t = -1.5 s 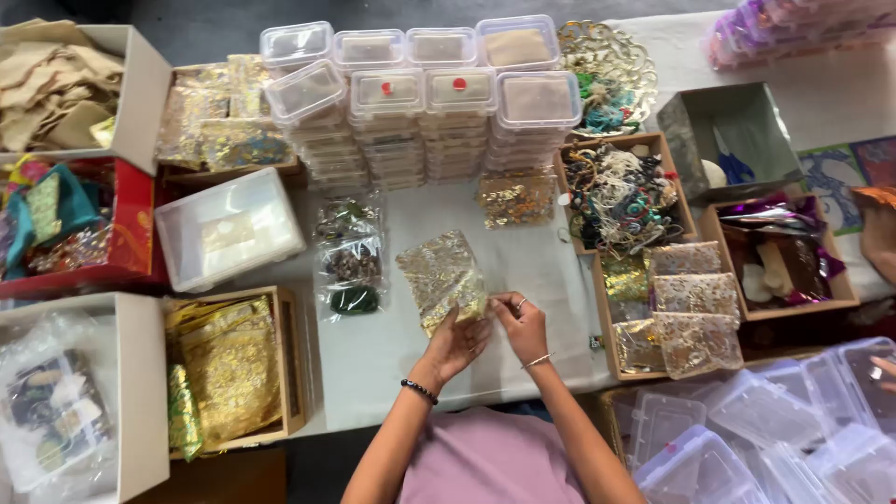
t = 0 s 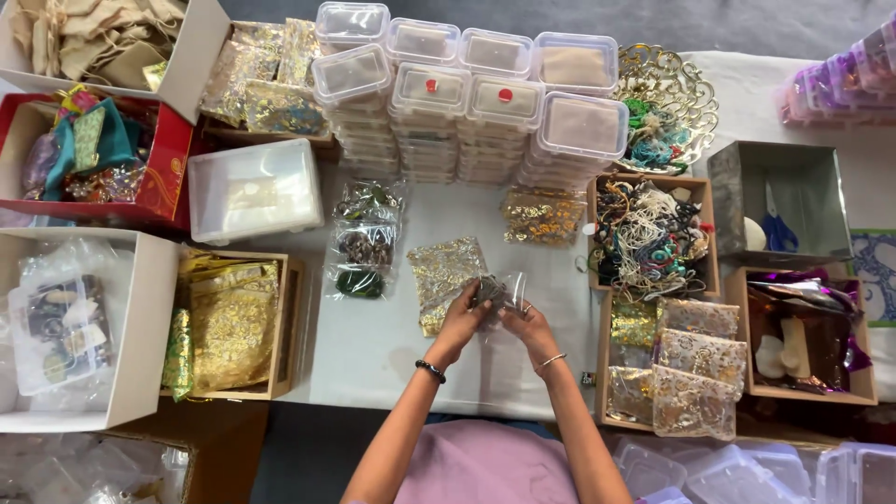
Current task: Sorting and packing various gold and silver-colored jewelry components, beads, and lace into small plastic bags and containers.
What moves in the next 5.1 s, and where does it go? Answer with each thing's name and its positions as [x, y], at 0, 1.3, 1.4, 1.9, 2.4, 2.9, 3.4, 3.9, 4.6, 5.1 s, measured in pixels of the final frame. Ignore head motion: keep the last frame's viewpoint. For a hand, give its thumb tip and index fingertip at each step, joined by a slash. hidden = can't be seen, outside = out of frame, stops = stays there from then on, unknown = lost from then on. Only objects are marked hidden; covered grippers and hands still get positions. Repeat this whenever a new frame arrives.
clear bag of grey-brown beads: [496, 295] [478, 313] [478, 313] [473, 311] [469, 307] [471, 308] [471, 306] [489, 307] [492, 313] [517, 326]
left hand: [488, 304]/[481, 282] [428, 311]/[452, 333] [428, 312]/[435, 323] [432, 295]/[435, 294] [432, 297]/[435, 289] [438, 304]/[432, 290] [439, 308]/[440, 303] [494, 361]/[485, 305] [482, 314]/[485, 300] [511, 353]/[515, 352]
right hand: [502, 313]/[500, 301] [547, 295]/[547, 277] [531, 292]/[529, 278] [492, 275]/[486, 276] [490, 270]/[485, 270] [486, 289]/[482, 273] [495, 285]/[495, 281] [508, 302]/[511, 305] [538, 311]/[534, 297] [523, 303]/[513, 302]

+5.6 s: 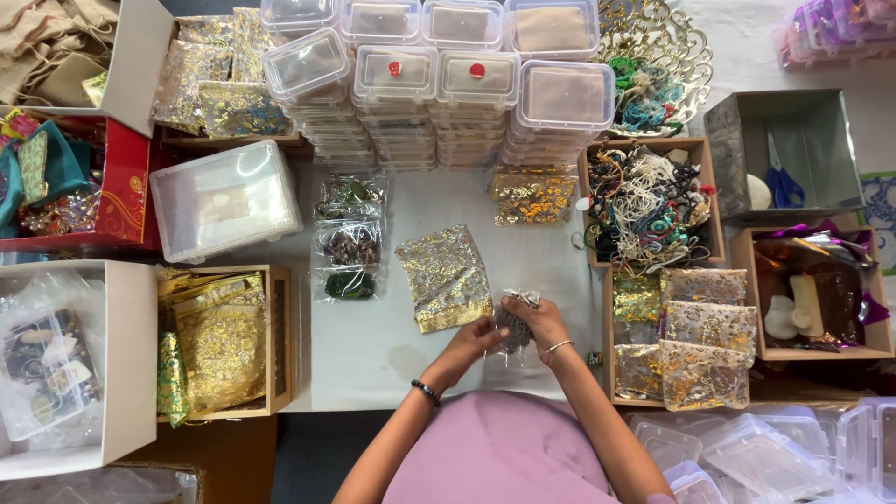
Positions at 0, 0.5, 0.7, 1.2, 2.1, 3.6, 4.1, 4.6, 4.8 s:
clear bag of grey-brown beads: [512, 323] [503, 310] [496, 311] [503, 306] [515, 317] [488, 307] [487, 313] [481, 308] [479, 305]
left hand: [507, 337]/[511, 325] [491, 314]/[497, 296] [475, 299]/[496, 298] [491, 298]/[512, 296] [444, 326]/[442, 320] [457, 314]/[450, 314] [448, 310]/[444, 307] [451, 319]/[445, 311] [458, 323]/[453, 317]
right hand: [507, 302]/[506, 304] [529, 300]/[514, 290] [524, 306]/[520, 294] [516, 300]/[521, 284] [517, 315]/[510, 298] [487, 317]/[490, 297] [482, 318]/[482, 314] [476, 306]/[473, 300] [476, 297]/[473, 289]

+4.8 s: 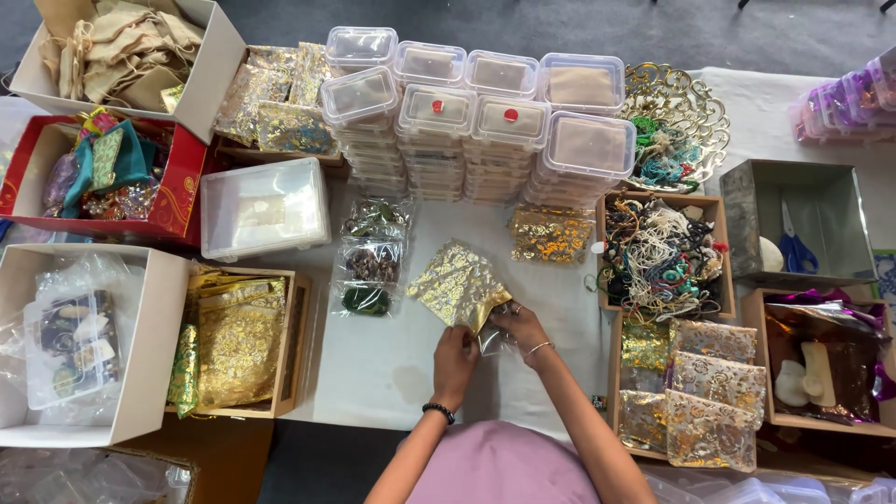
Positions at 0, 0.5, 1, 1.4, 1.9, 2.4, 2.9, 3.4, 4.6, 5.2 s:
gold-patterned organza pouch: [458, 286] [453, 294] [452, 305] [445, 311] [432, 314] [427, 317] [431, 305] [432, 306] [436, 308] [437, 314]
left hand: [472, 341]/[469, 334] [476, 352]/[468, 346] [485, 361]/[479, 354] [481, 359]/[474, 356] [481, 346]/[469, 325] [483, 326]/[482, 320] [464, 339]/[450, 318] [445, 346]/[446, 330] [448, 365]/[429, 347] [460, 365]/[460, 352]
right hand: [492, 318]/[489, 311] [488, 335]/[486, 306] [482, 329]/[488, 302] [479, 335]/[478, 335] [500, 360]/[490, 346] [480, 382]/[475, 357] [492, 385]/[488, 348] [480, 324]/[475, 315] [467, 366]/[455, 345] [452, 339]/[445, 320]

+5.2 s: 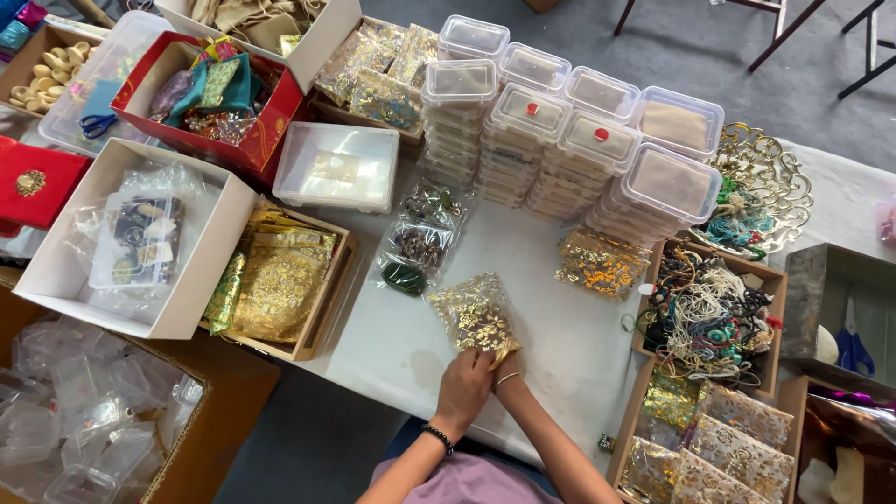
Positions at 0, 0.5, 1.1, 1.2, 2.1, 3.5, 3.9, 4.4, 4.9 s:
gold-patterned organza pouch: [475, 316] [482, 319] [475, 322] [473, 323] [479, 326] [505, 330] [566, 309] [598, 284] [598, 284]
green and gold pouch: [225, 291] [225, 291] [225, 291] [225, 291] [225, 291] [225, 291] [225, 291] [225, 291] [243, 270]
left hand: [489, 371]/[493, 358] [491, 371]/[488, 361] [457, 377]/[452, 364] [457, 378]/[451, 366] [426, 336]/[428, 337] [484, 379]/[486, 361] [447, 388]/[451, 366] [317, 293]/[300, 272] [271, 301]/[261, 285]
right hand: [478, 347]/[476, 327] [478, 343]/[479, 321] [457, 357]/[466, 337] [455, 354]/[464, 331] [544, 358]/[537, 357] [525, 339]/[536, 329] [563, 302]/[575, 277] [524, 293]/[526, 275] [418, 300]/[416, 292]

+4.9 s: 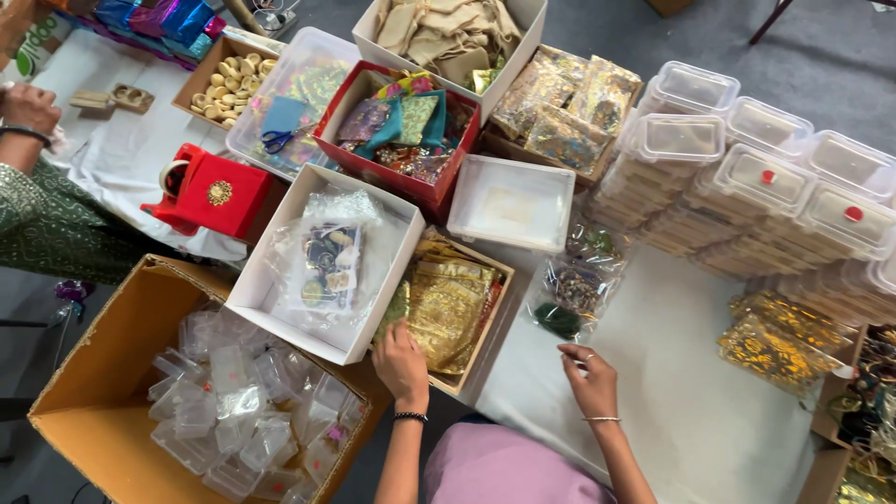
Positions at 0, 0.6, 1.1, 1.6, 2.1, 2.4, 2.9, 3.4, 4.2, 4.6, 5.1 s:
green and gold pouch: [393, 308] [478, 322] hidden hidden hidden [459, 317] stops
white and gold organza pouch: hidden hidden [412, 311] [438, 315] [380, 306] [391, 272] [471, 302] [535, 375] [517, 393] [568, 342] [576, 346]
clear bag of dark green beads: [557, 319] [557, 319] [557, 319] [557, 319] [557, 319] [557, 319] [570, 338] [663, 403] [648, 395] [646, 401] [676, 430]
left hand: [408, 337]/[401, 320] [484, 369]/[487, 351] [452, 354]/[449, 340] [422, 307]/[416, 291] [373, 305]/[366, 287] [392, 319]/[388, 298] [479, 347]/[487, 331] [613, 403]/[625, 392] [569, 357]/[550, 360] [606, 380]/[601, 375] [602, 385]/[598, 380]
right hand: [565, 356]/[562, 346] [490, 338]/[484, 333] [446, 320]/[418, 309] [459, 328]/[450, 324] [446, 313]/[431, 306] [522, 323]/[536, 295] [604, 343]/[605, 345] [714, 419]/[751, 413] [643, 378]/[652, 372] [642, 409]/[649, 384] [672, 430]/[665, 416]

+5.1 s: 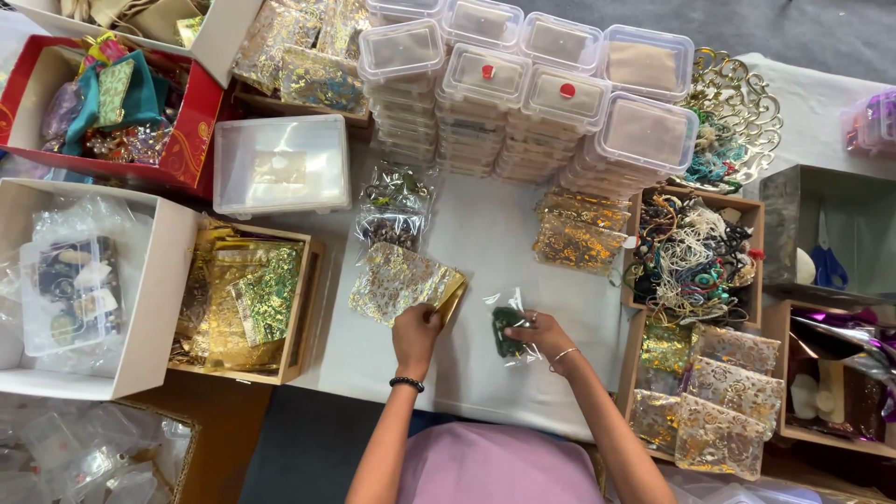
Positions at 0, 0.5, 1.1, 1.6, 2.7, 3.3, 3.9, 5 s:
white and gold organza pouch: [405, 286] [406, 286] [405, 285] [416, 263] [396, 300] [431, 282] [482, 261] [478, 278]
clear bag of dark green beads: [508, 330] [480, 334] [469, 327] [452, 311] [451, 315] [486, 305] hidden hidden
left hand: [436, 313]/[434, 310] [435, 317]/[432, 309] [426, 315]/[422, 308] [430, 328]/[420, 319] [433, 348]/[427, 344] [475, 316]/[464, 304] [496, 313]/[497, 296] [467, 334]/[466, 326]
right hand: [508, 332]/[505, 321] [475, 338]/[470, 334] [463, 329]/[468, 328] [450, 309]/[449, 303] [440, 313]/[440, 303] [474, 309]/[472, 293] [497, 299]/[480, 296] [491, 283]/[490, 277]

